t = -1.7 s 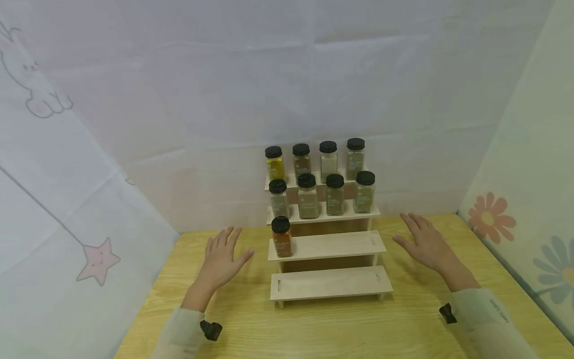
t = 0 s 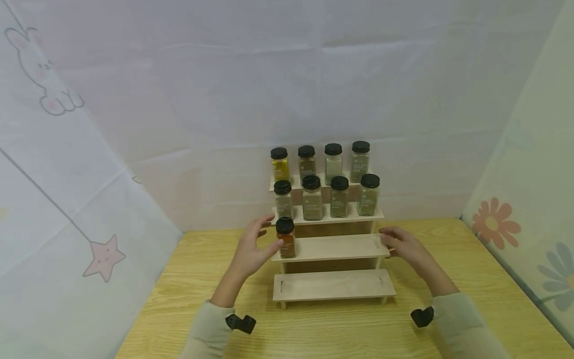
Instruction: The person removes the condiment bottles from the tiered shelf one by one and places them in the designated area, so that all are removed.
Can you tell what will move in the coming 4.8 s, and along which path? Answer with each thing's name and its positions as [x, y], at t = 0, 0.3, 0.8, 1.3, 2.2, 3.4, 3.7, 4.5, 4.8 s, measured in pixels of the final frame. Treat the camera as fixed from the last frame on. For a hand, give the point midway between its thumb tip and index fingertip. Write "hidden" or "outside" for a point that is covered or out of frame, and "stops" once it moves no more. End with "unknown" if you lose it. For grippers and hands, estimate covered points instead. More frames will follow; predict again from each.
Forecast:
orange-red spice jar with black lid: [286, 238] [286, 238] [286, 238] [286, 238] [265, 237] [253, 242] [253, 243] [254, 248] [255, 248]
left hand: [271, 228] [275, 228] [280, 227] [282, 228] [258, 230] [246, 234] [247, 235] [249, 239] [249, 241]

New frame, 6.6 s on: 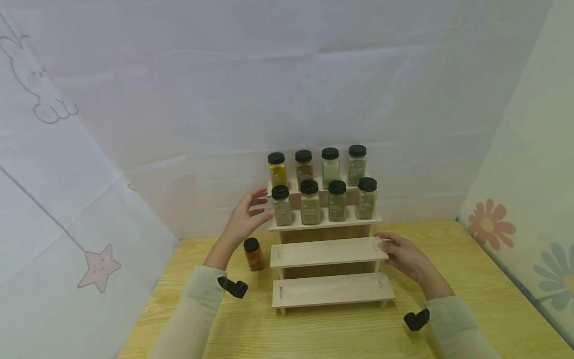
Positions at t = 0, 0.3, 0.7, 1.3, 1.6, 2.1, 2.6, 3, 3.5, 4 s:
slim gray-beige spice jar with black lid: [282, 205] [282, 205] [282, 205] [281, 205] [279, 206] [264, 208] [248, 212] [236, 215] [224, 226] [217, 240]
left hand: [262, 200] [267, 197] [271, 196] [277, 196] [275, 195] [259, 198] [243, 202] [230, 207] [218, 218] [210, 231]

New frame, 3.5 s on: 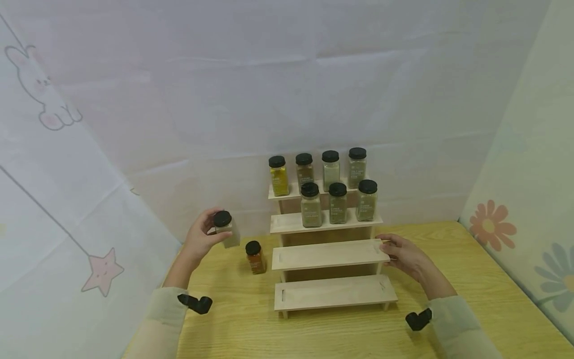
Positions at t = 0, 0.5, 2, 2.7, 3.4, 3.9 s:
slim gray-beige spice jar with black lid: [226, 229] [218, 243] [230, 261] stops
left hand: [219, 221] [212, 234] [224, 253] [227, 248] [249, 217] [268, 209]

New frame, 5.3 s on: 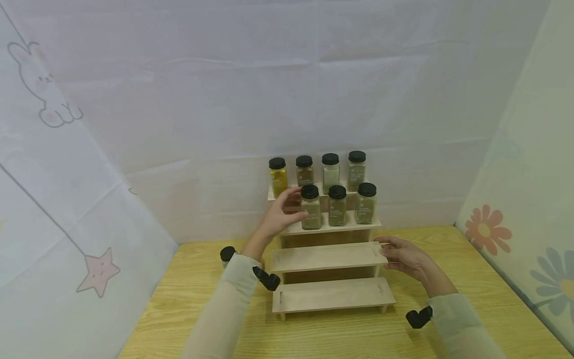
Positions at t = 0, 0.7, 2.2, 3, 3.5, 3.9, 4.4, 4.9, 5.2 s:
wide beige spice jar with black lid: [310, 207] [310, 207] [264, 219] [226, 231] [211, 237] [201, 244] [200, 252] [205, 261] [207, 264]
left hand: [297, 201] [302, 199] [257, 210] [217, 222] [200, 229] [191, 236] [190, 246] [196, 253] [198, 257]

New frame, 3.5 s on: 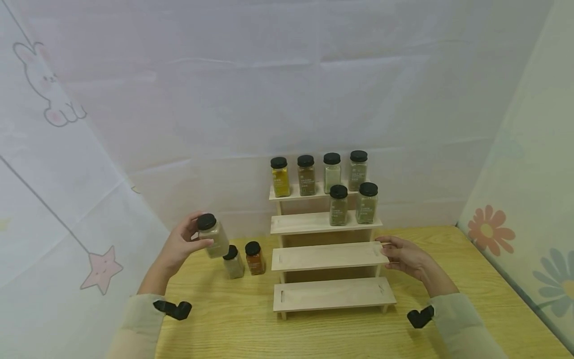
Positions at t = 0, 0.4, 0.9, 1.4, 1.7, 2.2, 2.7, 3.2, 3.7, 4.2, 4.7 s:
wide beige spice jar with black lid: [213, 235] [203, 243] [201, 251] [207, 260] [209, 263] stops
left hand: [202, 227] [193, 235] [192, 244] [197, 252] [199, 255] [202, 258] [201, 257] [216, 226] [253, 215] [277, 210] [291, 205]

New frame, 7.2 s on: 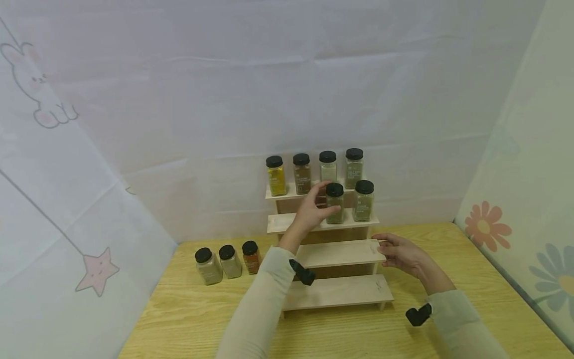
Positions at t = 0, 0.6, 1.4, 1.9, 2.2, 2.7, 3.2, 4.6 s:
olive-green spice jar with black lid: [335, 203] [333, 205] [309, 214] [288, 219] [271, 224] [253, 235] [247, 247] [246, 271]
left hand: [329, 194] [327, 195] [303, 205] [281, 210] [265, 214] [247, 228] [240, 238] [238, 263]

